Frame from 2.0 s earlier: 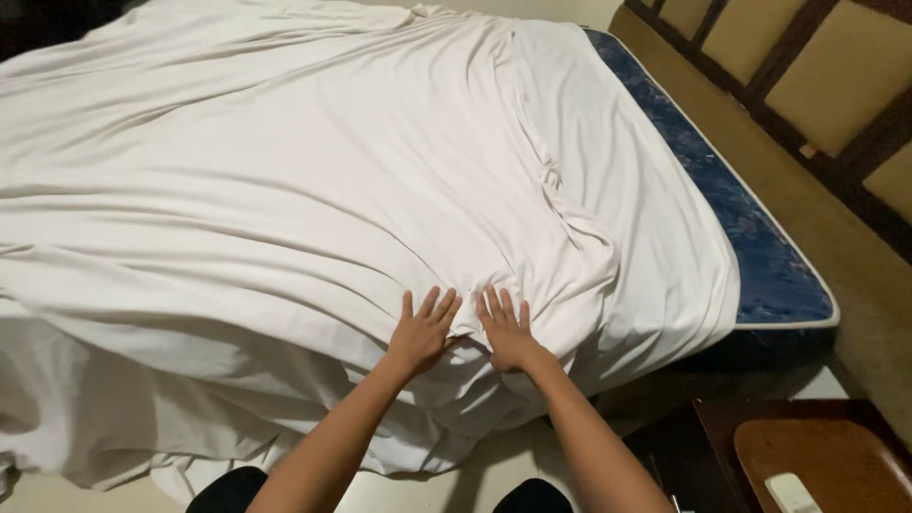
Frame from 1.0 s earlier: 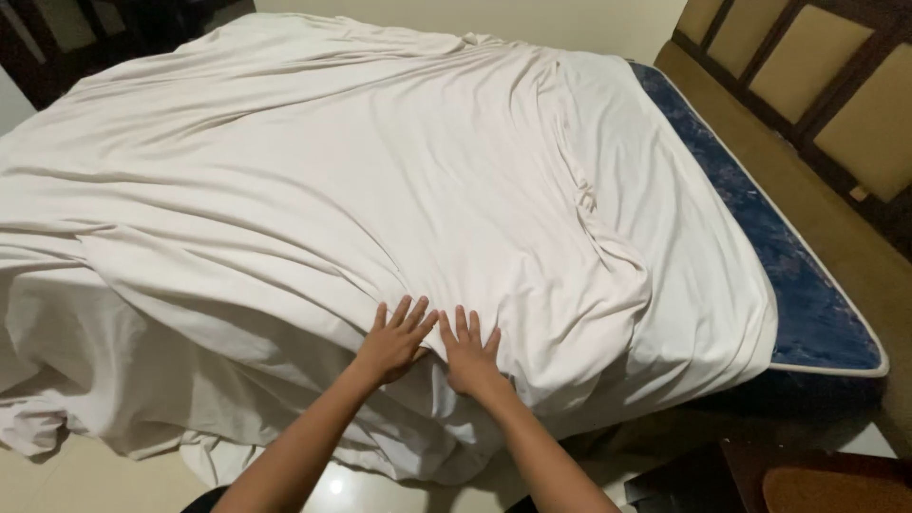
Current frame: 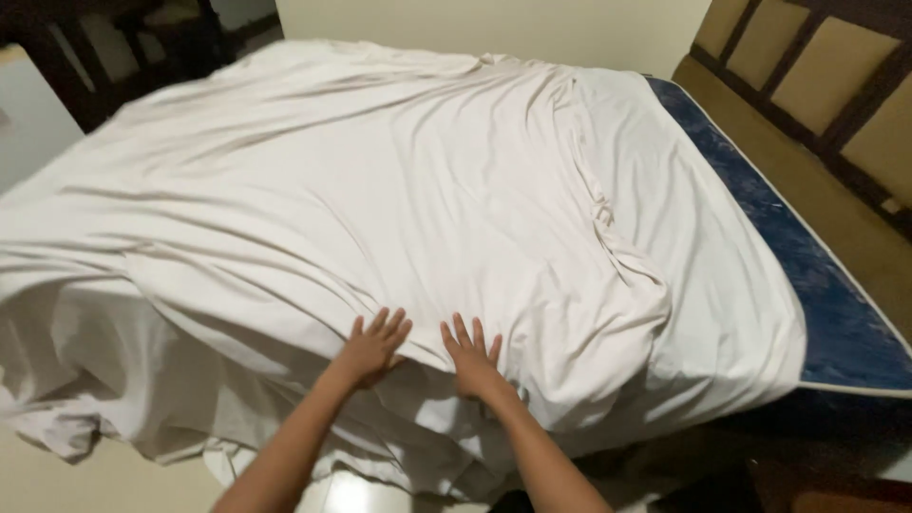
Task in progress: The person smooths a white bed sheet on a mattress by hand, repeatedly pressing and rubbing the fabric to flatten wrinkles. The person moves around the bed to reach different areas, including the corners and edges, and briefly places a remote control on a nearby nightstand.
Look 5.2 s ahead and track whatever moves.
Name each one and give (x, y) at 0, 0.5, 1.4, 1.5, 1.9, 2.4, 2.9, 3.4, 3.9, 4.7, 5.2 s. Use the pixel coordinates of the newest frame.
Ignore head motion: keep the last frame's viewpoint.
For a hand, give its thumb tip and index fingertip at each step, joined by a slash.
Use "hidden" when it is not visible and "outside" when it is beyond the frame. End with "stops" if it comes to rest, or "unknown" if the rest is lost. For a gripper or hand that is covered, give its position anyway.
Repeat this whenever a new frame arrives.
white bed sheet: (373, 218) (372, 219) (352, 213) (354, 216) (352, 211) (352, 216) (341, 213) (352, 220) stops
left hand: (401, 359)/(408, 320) (377, 350)/(385, 296) (343, 359)/(373, 303) (348, 327)/(375, 298) (341, 345)/(362, 316) (341, 324)/(358, 292) (340, 349)/(351, 310) (305, 323)/(330, 293) (347, 360)/(369, 308) (380, 348)/(399, 302) (392, 332)/(417, 307)
right hand: (467, 381)/(445, 325) (437, 356)/(422, 309) (400, 370)/(384, 305) (405, 357)/(387, 305) (419, 360)/(387, 318) (386, 340)/(377, 300) (386, 368)/(369, 313) (396, 342)/(369, 302) (409, 352)/(402, 291) (406, 356)/(403, 296) (445, 347)/(429, 304)

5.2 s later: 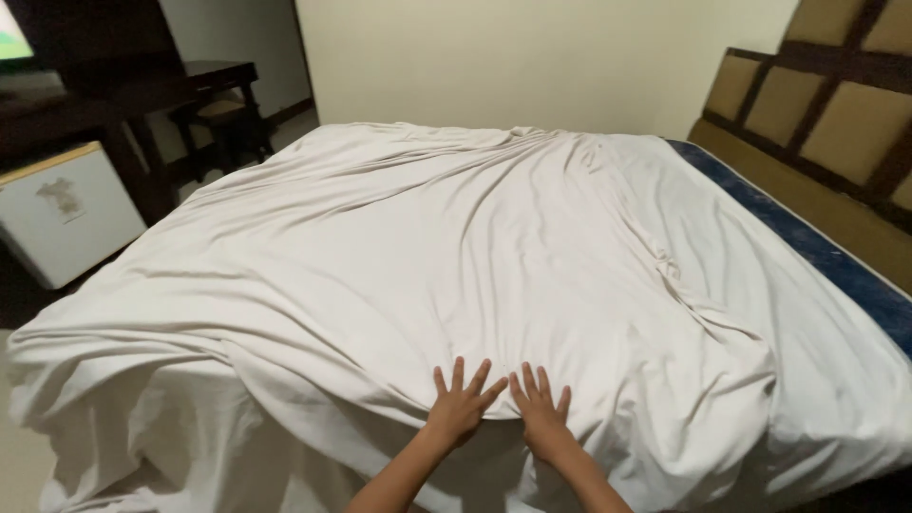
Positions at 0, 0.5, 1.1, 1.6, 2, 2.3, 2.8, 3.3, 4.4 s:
left hand: (482, 406)/(506, 378) (497, 429)/(510, 364) (489, 407)/(502, 375) (514, 399)/(513, 354) (508, 412)/(516, 371) (512, 431)/(525, 373) (501, 415)/(527, 383) (506, 409)/(522, 371) (506, 406)/(517, 383)
right hand: (538, 420)/(516, 373) (530, 443)/(522, 369) (549, 445)/(521, 389) (527, 407)/(522, 355) (536, 420)/(524, 371) (560, 439)/(541, 372) (572, 436)/(542, 382) (571, 431)/(545, 377) (559, 425)/(534, 385)

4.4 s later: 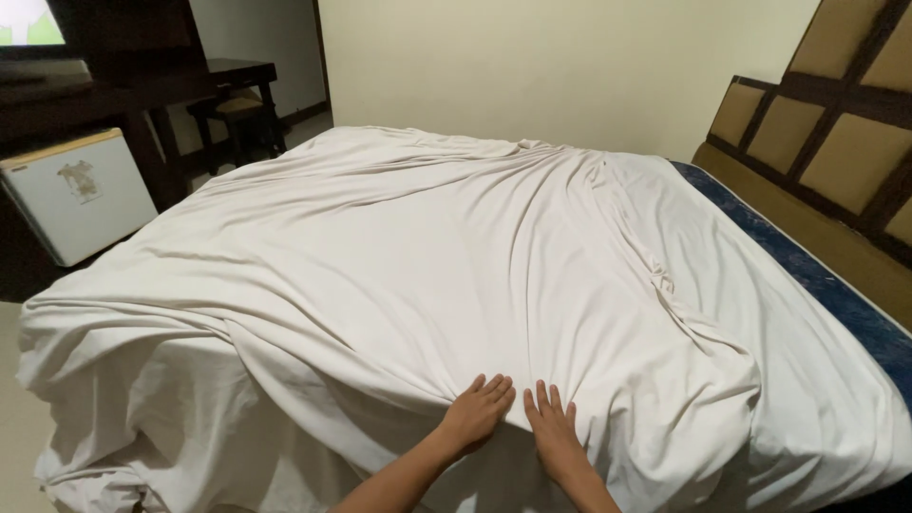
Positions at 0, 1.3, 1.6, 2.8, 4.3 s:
left hand: (498, 408)/(510, 386) (448, 405)/(467, 369) (466, 409)/(477, 370) (481, 417)/(503, 383) (589, 421)/(589, 369)
right hand: (551, 431)/(527, 389) (507, 435)/(480, 376) (509, 423)/(487, 376) (559, 432)/(537, 386) (589, 438)/(593, 376)

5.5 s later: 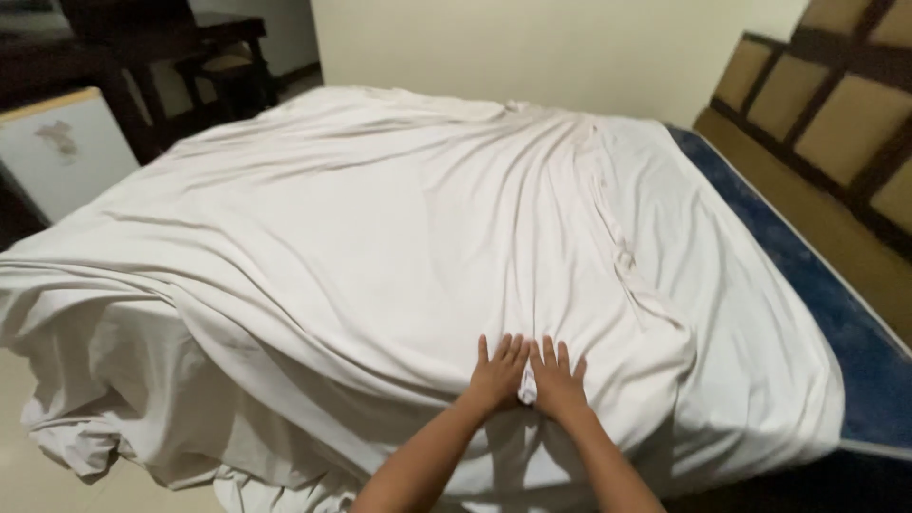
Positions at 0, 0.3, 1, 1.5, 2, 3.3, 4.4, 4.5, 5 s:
white bed sheet: (406, 249) (395, 249) (375, 242) (375, 247) (381, 247) (372, 243) (373, 238) (375, 242) (381, 246)
left hand: (526, 407)/(522, 345) (516, 383)/(523, 351) (483, 395)/(502, 366) (490, 415)/(510, 358) (504, 390)/(512, 357) (494, 398)/(512, 349) (503, 399)/(511, 349) (498, 397)/(512, 354) (473, 382)/(493, 351)
right hand: (531, 407)/(533, 346) (534, 389)/(534, 357) (528, 412)/(514, 362) (528, 418)/(518, 350) (545, 398)/(536, 355) (527, 419)/(529, 349) (521, 383)/(516, 346) (524, 393)/(520, 352) (504, 411)/(497, 356)

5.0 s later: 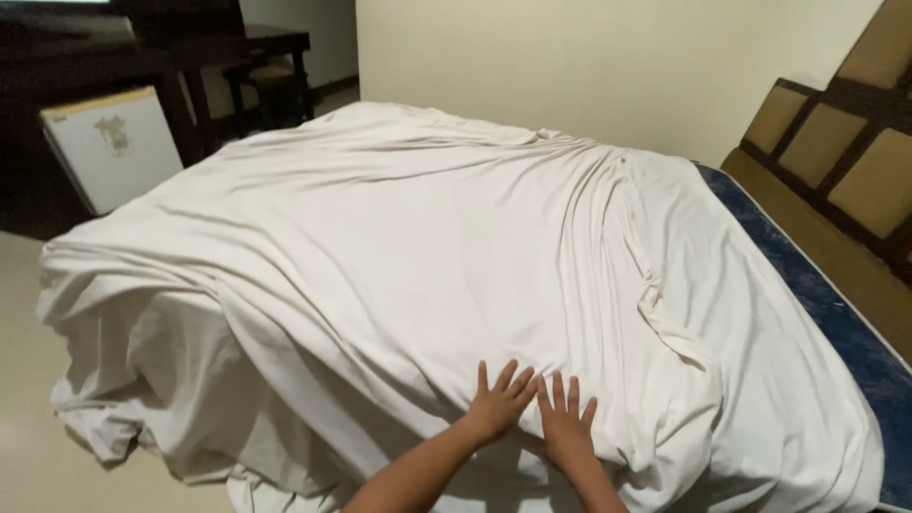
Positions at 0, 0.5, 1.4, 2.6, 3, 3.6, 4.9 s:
white bed sheet: (432, 265) (432, 267) (426, 267) (429, 261) (433, 257) (439, 262) (457, 264)
left hand: (514, 409)/(537, 380) (514, 416)/(535, 384) (485, 419)/(515, 378) (544, 388)/(539, 340) (544, 388)/(540, 345) (506, 365)/(498, 331) (469, 405)/(461, 358)
right hand: (547, 442)/(541, 385) (551, 442)/(543, 388) (529, 440)/(526, 378) (532, 359)/(549, 332) (539, 370)/(553, 343) (512, 373)/(529, 346) (514, 382)/(533, 355)

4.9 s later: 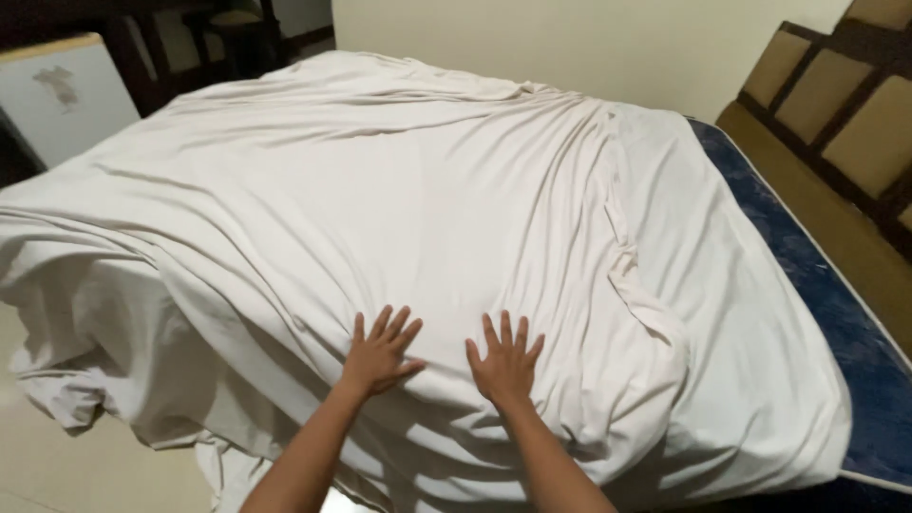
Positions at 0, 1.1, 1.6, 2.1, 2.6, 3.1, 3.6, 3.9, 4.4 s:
white bed sheet: (406, 225) (351, 217) (338, 214) (324, 207) (323, 208) (321, 213) (303, 208) (323, 204) (315, 210)
left hand: (420, 368)/(414, 321) (365, 348)/(387, 314) (376, 345)/(389, 316) (317, 364)/(360, 320) (308, 348)/(340, 313) (294, 349)/(329, 322) (280, 342)/(302, 301) (299, 326)/(316, 302) (278, 346)/(303, 313)
right hand: (465, 344)/(486, 316) (372, 369)/(409, 325) (386, 352)/(398, 324) (355, 377)/(384, 322) (342, 349)/(348, 311) (345, 350)/(351, 318) (275, 378)/(308, 317) (325, 345)/(326, 310) (309, 375)/(319, 320)

